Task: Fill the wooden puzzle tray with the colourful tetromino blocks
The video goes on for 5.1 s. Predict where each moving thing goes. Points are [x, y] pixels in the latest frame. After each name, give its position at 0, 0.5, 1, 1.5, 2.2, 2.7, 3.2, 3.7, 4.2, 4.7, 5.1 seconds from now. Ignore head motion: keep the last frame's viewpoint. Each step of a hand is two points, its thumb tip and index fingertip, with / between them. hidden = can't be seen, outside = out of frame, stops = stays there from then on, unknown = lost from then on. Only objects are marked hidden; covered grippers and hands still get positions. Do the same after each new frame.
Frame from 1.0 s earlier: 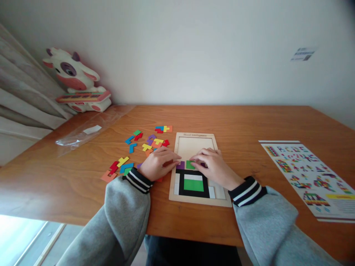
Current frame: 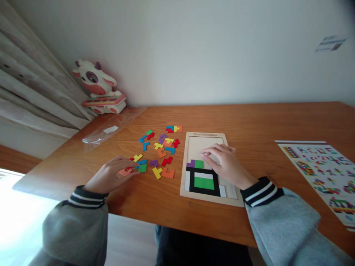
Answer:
green square block: [143, 168] [171, 161] [203, 152] [208, 156] [207, 161] [208, 161] [208, 164] stops
left hand: [137, 172]/[140, 166] [145, 172]/[153, 167] [203, 158]/[211, 158] [197, 169]/[203, 167] [197, 169]/[202, 169] [205, 179]/[214, 167] [205, 179]/[212, 170] [204, 179]/[211, 171] [193, 162]/[199, 160] [181, 160]/[187, 157] [188, 169]/[194, 164]
right hand: [203, 156]/[202, 156] [211, 149]/[208, 150] [209, 150]/[203, 151] [208, 153]/[204, 153] [205, 160]/[204, 156] [211, 160]/[210, 157] [213, 163]/[211, 156] [213, 164]/[211, 156] [214, 158]/[212, 156] [205, 165]/[202, 163] [205, 165]/[202, 163]

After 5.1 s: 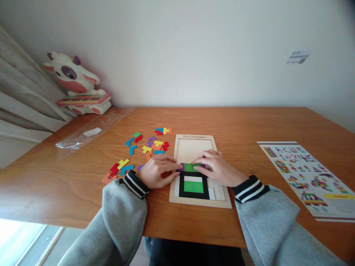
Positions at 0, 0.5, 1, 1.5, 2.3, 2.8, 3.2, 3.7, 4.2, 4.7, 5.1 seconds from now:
purple L-shaped block: [150, 143] [148, 142] [145, 144] [187, 158] [189, 160] stops
purple L-shaped block: [152, 139] [152, 139] [152, 139] [152, 139] [152, 139] [152, 139] [149, 140] [146, 140] [150, 141] [179, 151] [192, 155]
left hand: [177, 174]/[184, 168] [152, 144]/[152, 139] [148, 144]/[147, 139] [189, 161]/[192, 156] [176, 166]/[191, 161] [175, 166]/[190, 162] [164, 146]/[169, 141] [151, 141]/[148, 139] [154, 144]/[151, 136] [186, 154]/[185, 151] [194, 159]/[194, 158]
right hand: [194, 168]/[191, 166] [199, 158]/[196, 159] [208, 148]/[204, 148] [199, 155]/[196, 154] [196, 163]/[187, 156] [196, 163]/[187, 157] [198, 160]/[189, 156] [199, 159]/[192, 154] [200, 158]/[194, 153] [196, 161]/[192, 157] [196, 159]/[195, 156]

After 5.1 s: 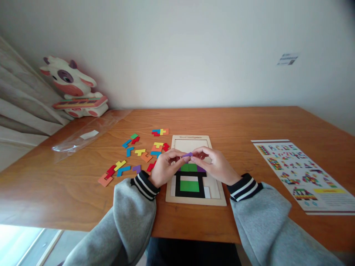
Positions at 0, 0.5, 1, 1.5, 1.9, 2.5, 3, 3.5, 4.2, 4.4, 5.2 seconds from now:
purple L-shaped block: [187, 155] [193, 154] [193, 160] [192, 161] stops
yellow T-shaped block: [140, 151] [140, 151] [140, 151] [140, 151] [140, 151] [140, 151] [140, 151] [136, 153] [147, 142] [175, 146] [177, 154]
left hand: [189, 159]/[190, 158] [188, 162]/[188, 154] [184, 162]/[188, 160] [185, 163]/[189, 162] [185, 164]/[190, 163] [182, 161]/[187, 159] [139, 151]/[140, 146] [140, 154]/[140, 149] [155, 144]/[152, 142] [176, 148]/[175, 145] [171, 167]/[174, 155]
right hand: [191, 159]/[191, 156] [195, 152]/[193, 152] [191, 156]/[190, 154] [190, 158]/[190, 155] [190, 163]/[190, 156] [190, 160]/[189, 155] [196, 154]/[193, 149] [199, 152]/[196, 147] [193, 154]/[190, 152] [180, 152]/[178, 146] [177, 148]/[176, 152]

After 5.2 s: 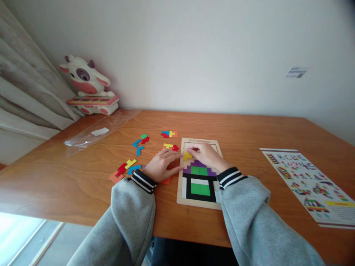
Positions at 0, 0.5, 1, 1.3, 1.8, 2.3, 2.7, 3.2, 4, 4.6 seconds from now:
yellow T-shaped block: [187, 156] [186, 158] [188, 159] [187, 160] [187, 162] stops
yellow T-shaped block: [130, 163] [130, 163] [130, 163] [130, 163] [130, 163] [130, 163] [130, 163] [130, 163] [208, 154] [210, 165]
left hand: [182, 169]/[185, 157] [185, 174]/[189, 163] [185, 172]/[189, 167] [184, 172]/[190, 167] [184, 172]/[189, 168] [184, 171]/[188, 169] [178, 166]/[182, 163] [130, 166]/[131, 161] [208, 153]/[205, 152] [208, 183]/[214, 176]
right hand: [188, 150]/[186, 154] [199, 154]/[194, 154] [195, 161]/[192, 160] [194, 170]/[188, 168] [197, 166]/[192, 163] [199, 170]/[190, 162] [199, 169]/[192, 160] [203, 163]/[196, 158] [208, 158]/[204, 155] [211, 163]/[209, 160]

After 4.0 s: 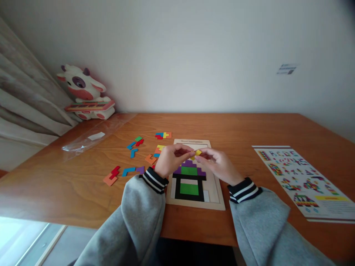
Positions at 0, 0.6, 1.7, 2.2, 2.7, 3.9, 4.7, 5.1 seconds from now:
yellow T-shaped block: [196, 154] [202, 165] stops
left hand: [195, 153]/[194, 152] [198, 182]/[204, 175] [176, 160]/[180, 158] [180, 171]/[183, 168] [154, 152]/[155, 147] [165, 154]/[160, 145] [161, 145]/[161, 146] [163, 147]/[162, 148]
right hand: [196, 157]/[194, 155] [203, 162]/[201, 159] [202, 162]/[201, 161] [201, 162]/[201, 162] [203, 160]/[201, 161] [203, 159]/[202, 160] [205, 157]/[203, 157] [206, 154]/[204, 155]

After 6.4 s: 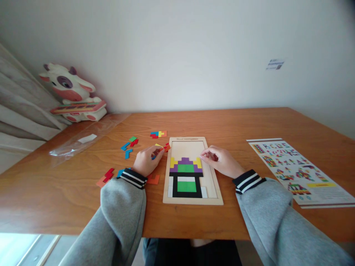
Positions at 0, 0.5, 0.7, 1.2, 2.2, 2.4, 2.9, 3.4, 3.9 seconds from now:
blue L-shaped block: [120, 173] [120, 173] [120, 173] [120, 173] [120, 173] [120, 173] [127, 170] hidden hidden
small purple block: hidden hidden [137, 171] [137, 171] [137, 171] [137, 171] [142, 167] [151, 165] [151, 165]
left hand: [164, 150]/[163, 150] [153, 147]/[151, 146] [143, 151]/[143, 150] [143, 179]/[146, 173] [135, 165]/[135, 158] [127, 158]/[125, 151] [140, 170]/[131, 153] [153, 149]/[156, 145] [161, 149]/[159, 145]
right hand: [201, 157]/[201, 157] [202, 155]/[202, 156] [202, 155]/[201, 156] [200, 166]/[202, 165] [202, 172]/[202, 173] [206, 163]/[205, 163] [205, 162]/[204, 161] [203, 146]/[203, 146] [205, 142]/[205, 141]

